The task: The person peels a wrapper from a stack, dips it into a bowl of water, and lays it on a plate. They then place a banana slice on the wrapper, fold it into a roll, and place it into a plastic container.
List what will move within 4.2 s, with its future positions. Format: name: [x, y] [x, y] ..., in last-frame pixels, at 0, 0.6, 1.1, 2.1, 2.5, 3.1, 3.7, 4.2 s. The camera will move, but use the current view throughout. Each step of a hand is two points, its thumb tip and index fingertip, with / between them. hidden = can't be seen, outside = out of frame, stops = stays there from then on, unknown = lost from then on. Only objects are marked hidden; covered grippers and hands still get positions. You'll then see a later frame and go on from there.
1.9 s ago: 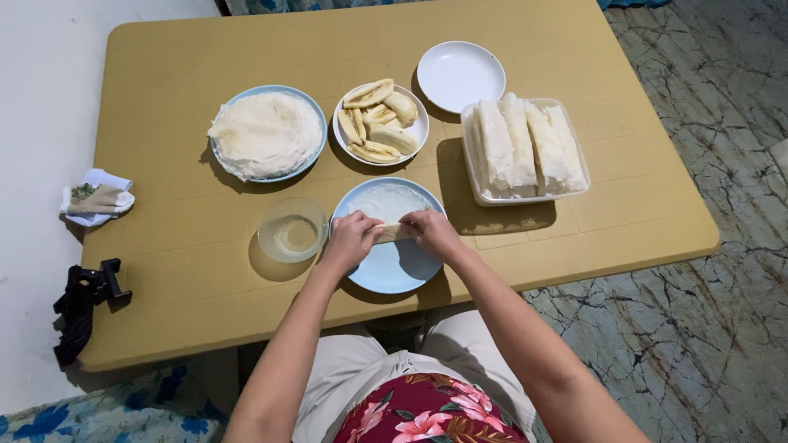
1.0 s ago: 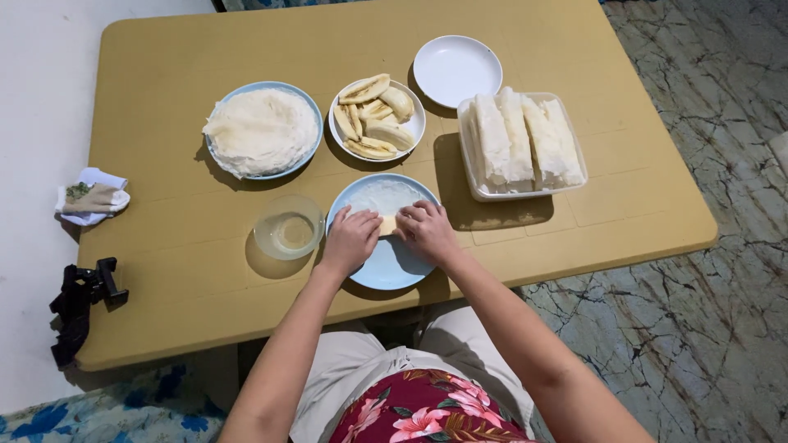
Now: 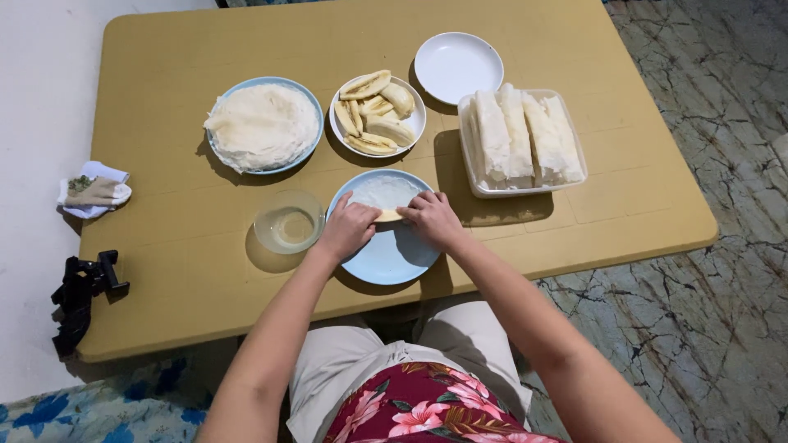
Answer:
banana roll in thin white wrapper: [388, 214] [388, 214] [390, 211] [389, 212] [380, 215] [375, 219] stops
left hand: [372, 227]/[378, 215] [374, 224]/[373, 217] [373, 211]/[376, 202] [383, 220]/[385, 211] [378, 231]/[383, 214] [373, 234]/[377, 218] [374, 234]/[379, 208] [369, 240]/[367, 216]
right hand: [410, 224]/[399, 210] [407, 222]/[401, 210] [411, 214]/[410, 209] [407, 222]/[405, 209] [399, 234]/[400, 227] [378, 221]/[380, 208] [309, 238]/[308, 221] [310, 230]/[308, 219]

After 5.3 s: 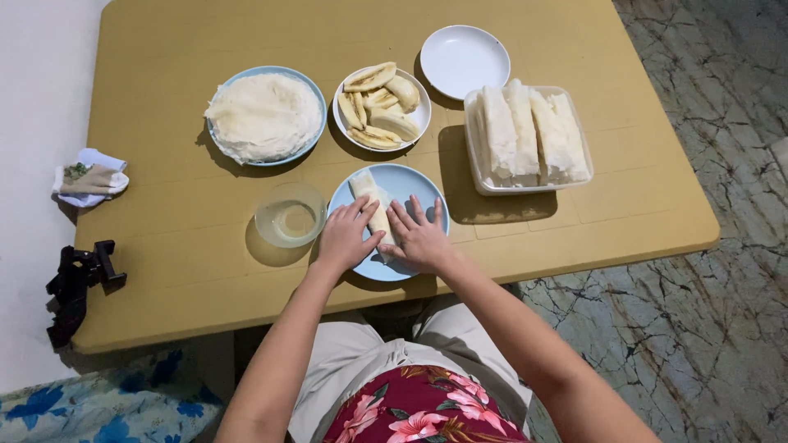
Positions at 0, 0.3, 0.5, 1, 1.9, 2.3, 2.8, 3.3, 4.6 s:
left hand: [382, 234]/[377, 203] [382, 233]/[377, 202] [378, 236]/[376, 202] [376, 232]/[371, 195] [377, 237]/[373, 208] [379, 232]/[378, 204] [379, 232]/[378, 204] [378, 232]/[374, 203] [403, 245]/[400, 228]
right hand: [383, 248]/[391, 208] [390, 238]/[403, 221] [383, 232]/[396, 223] [319, 242]/[317, 215] [358, 224]/[357, 202] [384, 244]/[391, 223] [388, 242]/[399, 220] [394, 239]/[404, 222] [408, 239]/[408, 221]

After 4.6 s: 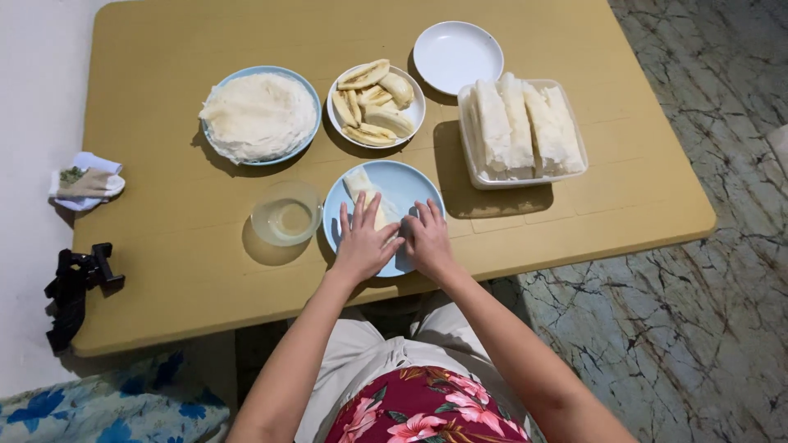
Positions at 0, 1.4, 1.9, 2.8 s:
left hand: [401, 242]/[398, 226] [376, 218]/[376, 202] [381, 212]/[393, 196] [375, 214]/[390, 204]
right hand: [407, 237]/[406, 219] [390, 224]/[400, 225] [395, 222]/[404, 215] [387, 230]/[388, 217]

